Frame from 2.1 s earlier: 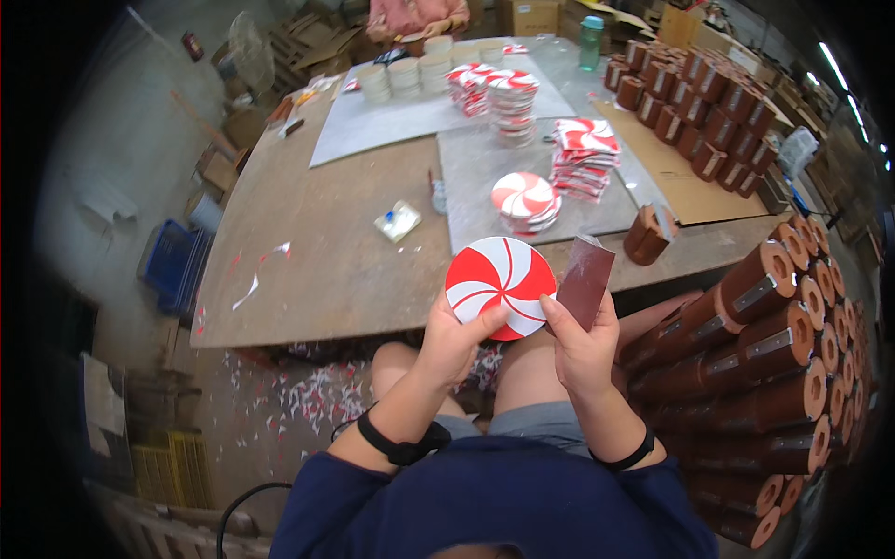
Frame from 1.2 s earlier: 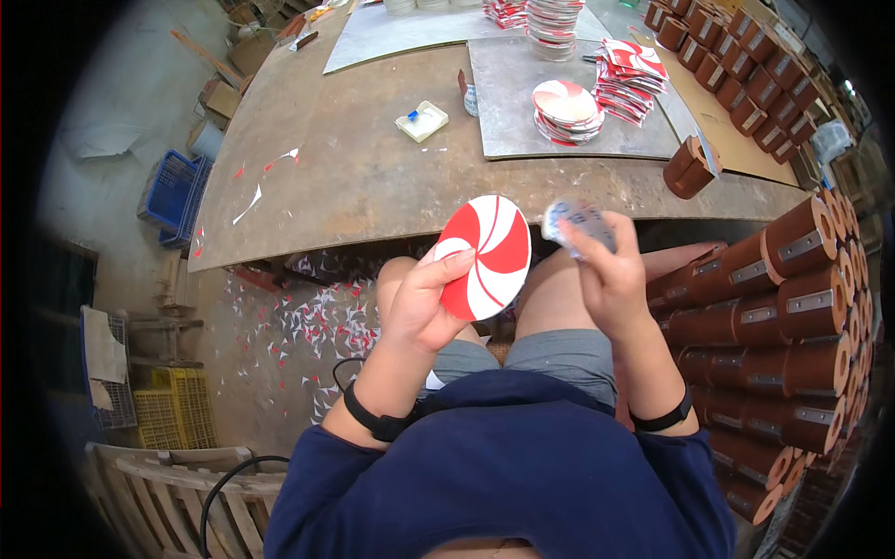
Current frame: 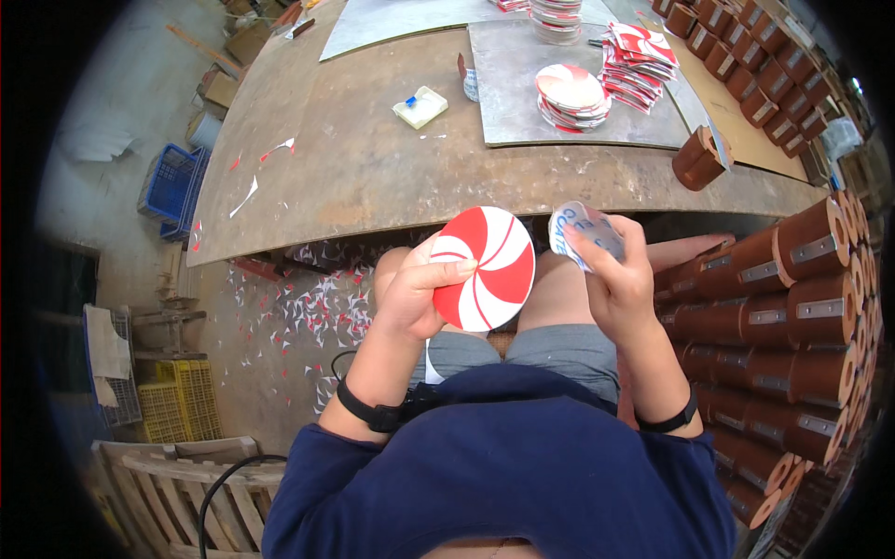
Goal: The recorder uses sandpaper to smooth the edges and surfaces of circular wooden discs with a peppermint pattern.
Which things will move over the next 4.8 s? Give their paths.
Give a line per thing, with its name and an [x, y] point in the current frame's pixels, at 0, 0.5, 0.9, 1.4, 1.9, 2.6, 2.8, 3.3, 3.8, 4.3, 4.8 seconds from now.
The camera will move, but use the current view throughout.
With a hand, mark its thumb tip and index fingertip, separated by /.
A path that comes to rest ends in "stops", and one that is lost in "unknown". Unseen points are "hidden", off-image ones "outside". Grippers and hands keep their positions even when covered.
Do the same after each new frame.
red and white peppermint disc: [482, 268] [480, 279] [484, 295] [497, 290] [491, 241] [496, 247] [491, 249] [489, 246] [492, 236] [485, 234] [497, 249]
folded brown sandpaper: [586, 235] [563, 265] [590, 243] [569, 248] [602, 210] [539, 285] [578, 252] [597, 220] [520, 280] [588, 226] [588, 222]
left hand: [470, 260]/[489, 227] [470, 278]/[487, 235] [472, 294]/[494, 244] [495, 287]/[500, 244] [480, 232]/[497, 210] [481, 240]/[505, 217] [479, 238]/[500, 216] [477, 235]/[497, 213] [482, 230]/[499, 211] [475, 220]/[488, 203] [489, 245]/[491, 209]
right hand: [581, 263]/[561, 238] [569, 281]/[545, 264] [588, 269]/[569, 245] [547, 289]/[553, 238] [572, 257]/[568, 213] [551, 298]/[532, 281] [580, 276]/[561, 248] [589, 249]/[579, 221] [527, 295]/[521, 285] [582, 250]/[574, 227] [559, 262]/[567, 218]

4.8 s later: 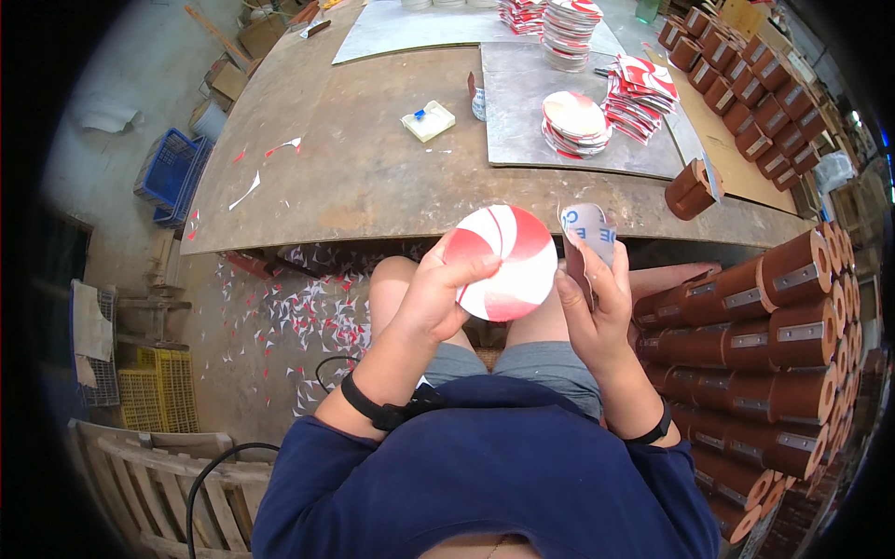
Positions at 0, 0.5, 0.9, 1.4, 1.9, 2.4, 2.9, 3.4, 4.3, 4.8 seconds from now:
red and white peppermint disc: [499, 263] [483, 239] [496, 247] [490, 252] [496, 261] [489, 268] [491, 273] [485, 277] [484, 244] [497, 246]
folded brown sandpaper: [587, 243] [568, 237] [589, 245] [559, 264] [553, 286] [583, 246] [546, 294] [576, 245] [554, 228] [594, 238]
left hand: [493, 258]/[495, 225] [472, 234]/[478, 210] [480, 236]/[496, 217] [478, 244]/[490, 222] [483, 254]/[497, 226] [478, 262]/[493, 230] [479, 264]/[494, 232] [473, 270]/[489, 232] [479, 236]/[486, 212] [488, 235]/[506, 221]
right hand: [557, 279]/[568, 238] [539, 264]/[553, 227] [581, 269]/[568, 245] [566, 280]/[551, 263] [566, 296]/[547, 284] [574, 274]/[560, 247] [556, 302]/[535, 283] [570, 281]/[555, 251] [536, 253]/[541, 223] [576, 266]/[577, 230]

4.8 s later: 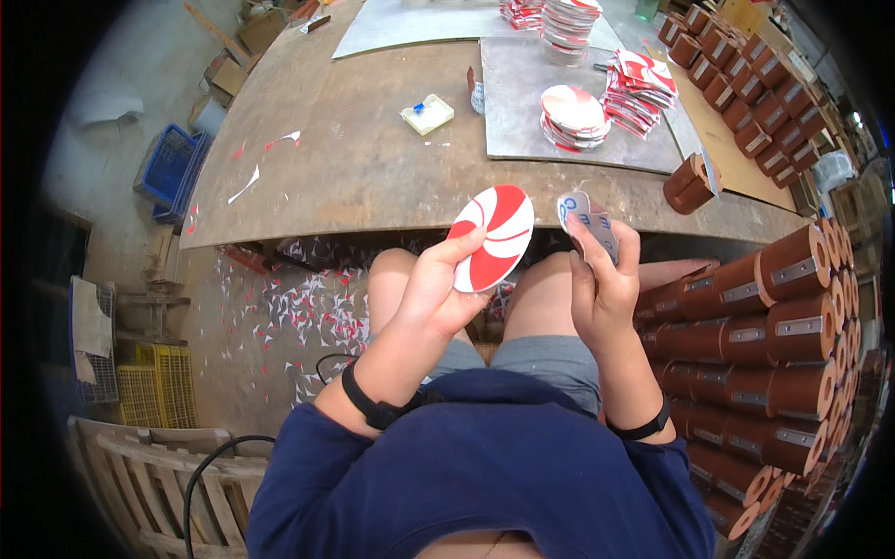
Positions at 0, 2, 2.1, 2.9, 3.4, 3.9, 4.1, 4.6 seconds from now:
red and white peppermint disc: [491, 238] [484, 226] [484, 223] [482, 212] [479, 209] [478, 195] [494, 213] [483, 208]
folded brown sandpaper: [587, 228] [562, 204] [554, 218] [552, 238] [558, 224] [559, 193] [573, 179] [529, 251]
left hand: [481, 226]/[499, 212] [474, 213]/[490, 198] [475, 208]/[493, 195] [467, 198]/[487, 186] [463, 196]/[484, 182] [454, 193]/[486, 174] [486, 221]/[504, 192] [467, 218]/[493, 198]
right hand: [570, 256]/[570, 220] [551, 241]/[550, 205] [540, 257]/[535, 217] [540, 271]/[532, 235] [541, 263]/[539, 221] [542, 235]/[540, 193] [562, 213]/[558, 172] [539, 265]/[532, 250]

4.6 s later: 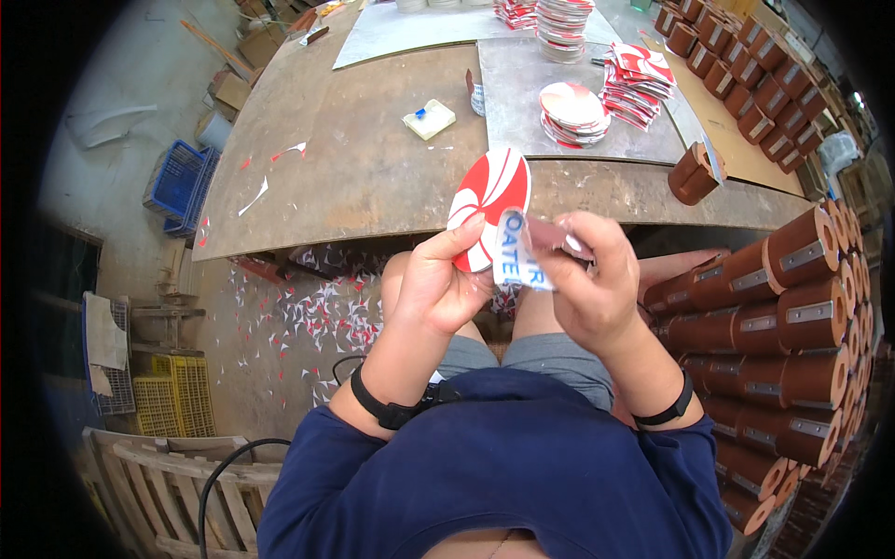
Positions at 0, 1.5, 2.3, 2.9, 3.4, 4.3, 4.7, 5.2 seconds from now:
red and white peppermint disc: [488, 208] [493, 262] [497, 280] [487, 201] [504, 204] [496, 227] [496, 224] [500, 219]
folded brown sandpaper: [533, 249] [568, 252] [599, 207] [633, 174] [536, 255] [567, 250] [550, 257] [581, 206]
left hand: [472, 219]/[498, 198] [482, 280]/[507, 216] [476, 288]/[513, 222] [476, 218]/[483, 195] [493, 213]/[475, 180] [495, 244]/[474, 187] [492, 248]/[474, 182] [500, 238]/[478, 187]
right hand: [544, 263]/[535, 248] [576, 266]/[565, 249] [582, 257]/[577, 210] [596, 204]/[613, 155] [548, 266]/[529, 250] [573, 260]/[560, 246] [574, 255]/[557, 234] [549, 247]/[560, 198]

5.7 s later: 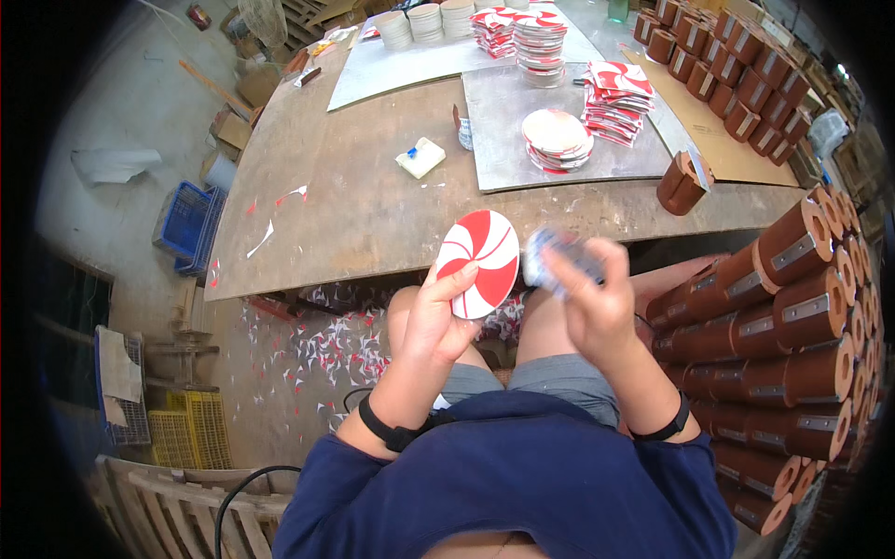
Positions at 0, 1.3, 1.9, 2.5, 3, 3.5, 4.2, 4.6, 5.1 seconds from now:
red and white peppermint disc: [477, 263] hidden [485, 266] [477, 258] [479, 258] [478, 250] [473, 243] [491, 262] [492, 284]
folded brown sandpaper: [561, 261] [567, 269] [587, 236] [547, 255] [529, 289] [540, 251] [497, 318] [579, 223] [563, 292]
right hand: [560, 289]/[539, 266] [573, 291]/[548, 271] [570, 270]/[563, 250] [558, 277]/[544, 257] [552, 295]/[530, 277] [543, 281]/[526, 248] [509, 332]/[494, 307] [569, 265]/[561, 230] [571, 289]/[554, 263]

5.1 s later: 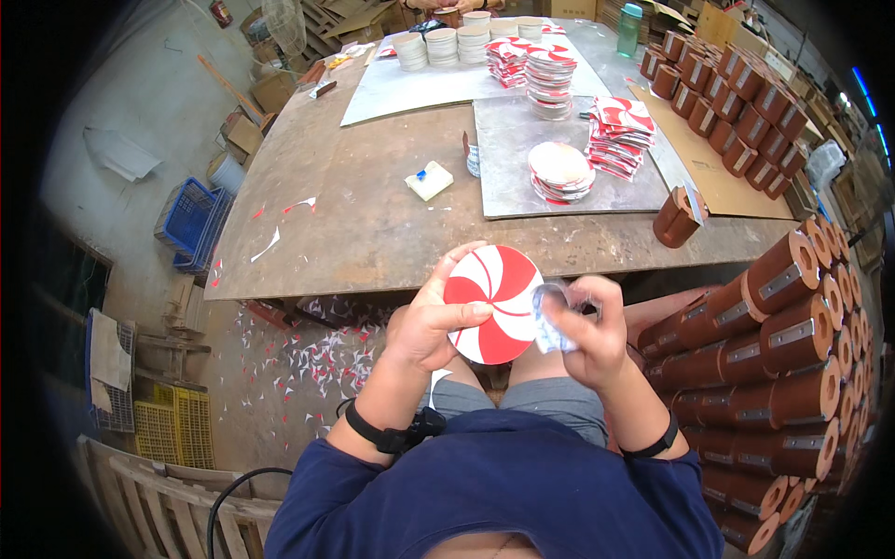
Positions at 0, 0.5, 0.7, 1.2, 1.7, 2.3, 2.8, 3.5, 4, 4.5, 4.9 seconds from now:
red and white peppermint disc: [494, 303] [501, 277] [478, 280] [485, 288] [477, 285] [476, 287] [473, 284] [472, 286] [481, 287] [467, 279] [476, 288]
folded brown sandpaper: [559, 314] [577, 259] [545, 270] [530, 320] [575, 271] [575, 267] [554, 275] [555, 293] [562, 258] [537, 330] [563, 260]
left hand: [484, 314]/[484, 248] [488, 284]/[466, 244] [473, 280]/[459, 250] [474, 287]/[463, 247] [473, 287]/[449, 240] [474, 284]/[452, 238] [467, 287]/[444, 237] [469, 288]/[452, 241] [472, 284]/[478, 244] [459, 278]/[456, 236] [474, 291]/[435, 234]
right hand: [566, 312]/[553, 286] [536, 295]/[547, 256] [524, 302]/[531, 265] [552, 315]/[532, 305] [568, 298]/[549, 275] [566, 297]/[549, 273] [565, 296]/[544, 275] [561, 308]/[540, 288] [564, 289]/[546, 256] [552, 343]/[530, 318] [528, 303]/[558, 243]

